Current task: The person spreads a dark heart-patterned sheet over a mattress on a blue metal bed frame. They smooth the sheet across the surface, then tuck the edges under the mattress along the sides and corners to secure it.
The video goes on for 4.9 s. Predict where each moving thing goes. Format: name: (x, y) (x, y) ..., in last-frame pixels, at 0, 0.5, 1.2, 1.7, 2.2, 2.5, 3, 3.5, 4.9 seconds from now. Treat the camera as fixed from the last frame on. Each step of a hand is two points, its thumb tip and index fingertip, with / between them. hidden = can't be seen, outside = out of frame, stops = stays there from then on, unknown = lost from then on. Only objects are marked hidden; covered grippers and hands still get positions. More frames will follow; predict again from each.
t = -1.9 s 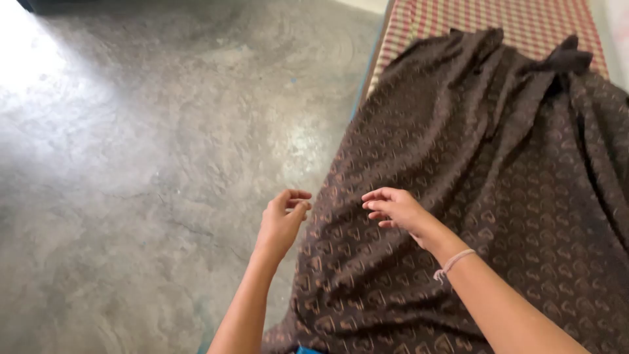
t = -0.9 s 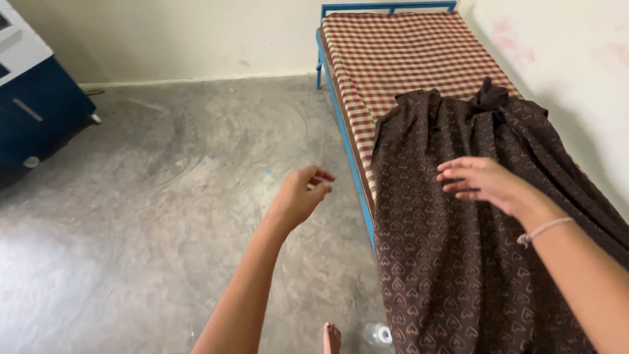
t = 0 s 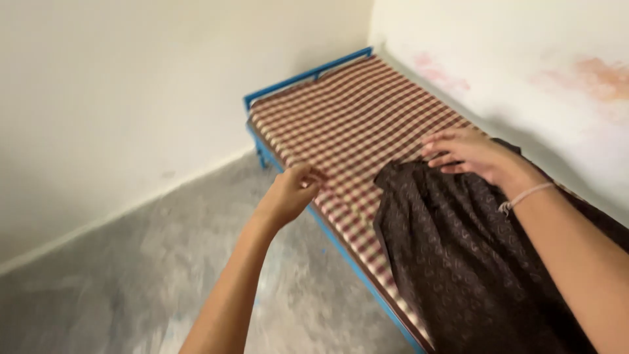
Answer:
dark heart-patterned sheet: (501, 275) (501, 275) (501, 275) (501, 275) outside outside (587, 329) (576, 299) (548, 304)
left hand: (315, 185)/(322, 177) (329, 106)/(332, 105) (385, 95)/(390, 101) (411, 121)/(419, 126) (436, 177)/(449, 157) (434, 169)/(446, 168) (428, 125)/(438, 130) (445, 85)/(453, 74) (398, 149)/(407, 154)
right hand: (427, 144)/(422, 146) (410, 104)/(412, 107) (446, 114)/(447, 121) (439, 164)/(441, 172) (454, 210)/(455, 216) (451, 210)/(454, 215) (445, 206)/(452, 211) (440, 185)/(447, 192) (391, 139)/(400, 145)

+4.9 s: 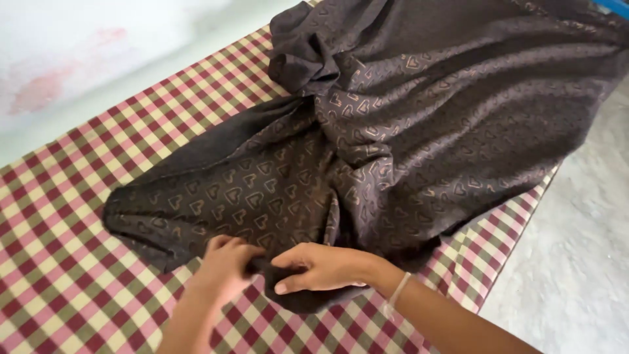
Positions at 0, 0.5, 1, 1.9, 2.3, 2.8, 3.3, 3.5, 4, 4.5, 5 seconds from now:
dark heart-patterned sheet: (393, 133) (416, 150) (427, 143) (407, 134) (407, 134) (407, 134) (398, 144) (390, 146) (356, 131) (347, 114) (336, 106)
left hand: (255, 273)/(264, 255) (306, 320)/(304, 299) (306, 284)/(297, 264) (314, 149)/(313, 146) (298, 119)/(300, 116) (304, 108)/(291, 99) (308, 105)/(297, 116) (252, 90)/(245, 81) (135, 103)/(126, 100) (181, 87)/(181, 79) (162, 113)/(164, 103)
right hand: (281, 290)/(274, 269) (328, 324)/(319, 274) (328, 290)/(313, 280) (370, 169)/(359, 166) (354, 110)/(348, 109) (348, 95)/(333, 69) (351, 90)/(362, 98) (352, 89)/(354, 94) (328, 68)/(325, 75) (285, 87)/(274, 61) (228, 66)/(226, 68)

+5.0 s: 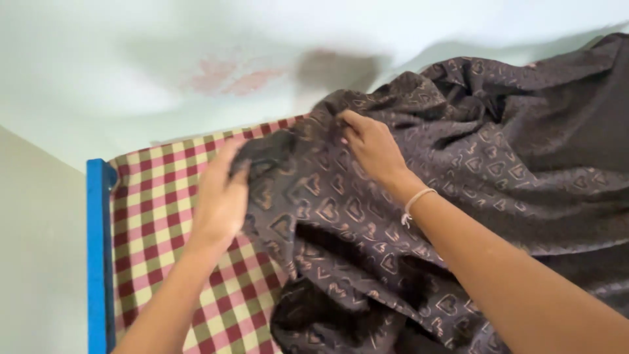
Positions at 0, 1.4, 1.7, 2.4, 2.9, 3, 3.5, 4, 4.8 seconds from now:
dark heart-patterned sheet: (447, 192) (466, 226) (484, 240) (489, 262) (496, 308) (491, 314) (479, 333) (475, 341) (475, 341)
left hand: (246, 162)/(256, 151) (256, 320)/(253, 292) outside/(276, 302) outside outside outside outside outside outside
right hand: (344, 129)/(342, 128) (319, 352)/(327, 339) outside outside outside outside outside outside outside

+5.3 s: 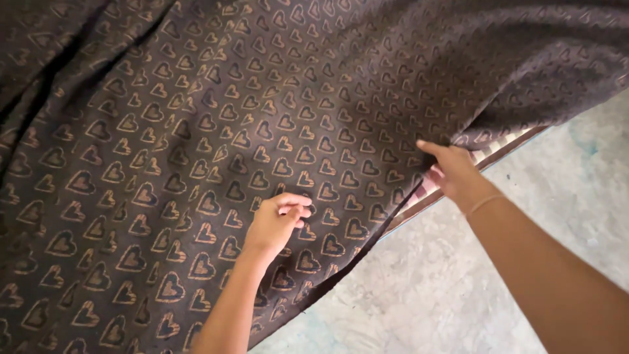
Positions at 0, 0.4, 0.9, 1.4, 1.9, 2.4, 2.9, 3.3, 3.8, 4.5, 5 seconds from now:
dark heart-patterned sheet: (265, 118) (276, 116) (281, 118) (301, 126) (302, 112) (302, 112) (302, 112) (318, 106) (306, 118) stops
left hand: (300, 206)/(308, 203) (301, 206)/(312, 202) (303, 209)/(314, 204) (304, 212)/(314, 205) (301, 208)/(313, 201) (332, 172)/(346, 169) (381, 156)/(394, 153) (390, 157)/(400, 156) (389, 158)/(398, 157) (227, 163)/(236, 157) (35, 195)/(36, 180)
right hand: (422, 145)/(424, 142) (421, 144)/(432, 140) (451, 147)/(449, 150) (483, 217)/(489, 221) (448, 182)/(466, 161) (503, 162)/(521, 152) (510, 161)/(511, 152) (520, 143)/(520, 130) (507, 210)/(498, 192) (372, 138)/(370, 130) (195, 119)/(192, 111)

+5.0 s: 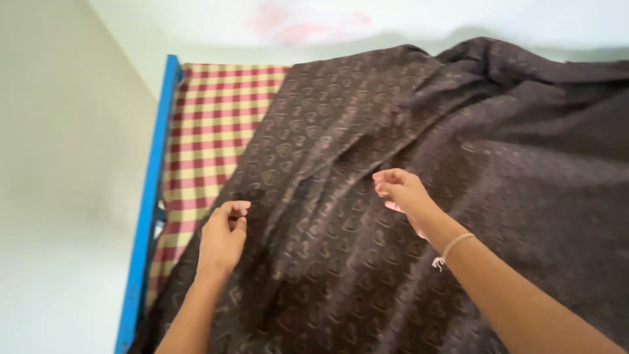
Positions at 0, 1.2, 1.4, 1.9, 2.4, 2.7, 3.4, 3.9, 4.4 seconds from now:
dark heart-patterned sheet: (423, 197) (392, 185) (375, 190) (328, 171) (322, 175) (309, 173) (299, 174) (284, 180) (290, 186)
left hand: (243, 219)/(246, 206) (241, 190)/(237, 179) (204, 185)/(207, 178) (149, 172)/(157, 162) (178, 177)/(166, 156) (179, 177)/(175, 161) (187, 184)/(186, 166) (197, 187)/(170, 175) (201, 196)/(168, 176)
right hand: (381, 188)/(376, 179) (276, 166)/(254, 139) (280, 151)/(273, 142) (233, 69)/(239, 37) (285, 139)/(302, 119) (281, 139)/(317, 156) (268, 121)/(286, 135) (248, 104)/(261, 119) (250, 132)/(254, 129)

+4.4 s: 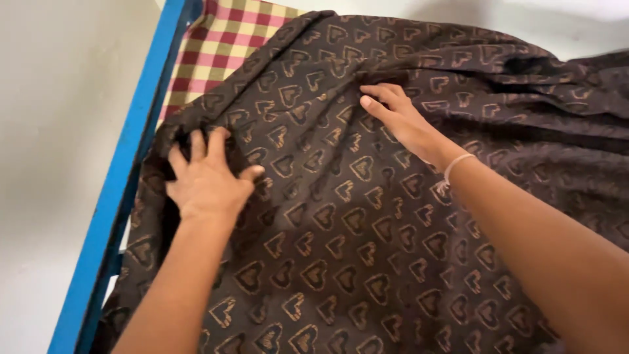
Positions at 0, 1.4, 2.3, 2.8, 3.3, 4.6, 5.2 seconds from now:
dark heart-patterned sheet: (383, 192) (459, 218) (448, 190) (448, 190) (424, 160) (414, 162) (411, 163)
left hand: (263, 179)/(223, 133) (288, 226)/(261, 178) (289, 216)/(278, 165) (316, 108)/(312, 79) (338, 94)/(335, 19) (353, 93)/(354, 5) (364, 89)/outside
right hand: (365, 102)/(362, 90) (460, 216)/(474, 183) (515, 165)/(505, 152) (499, 93)/(500, 87) (490, 60)/(496, 28) (496, 70)/(491, 44) (503, 72)/(495, 45)

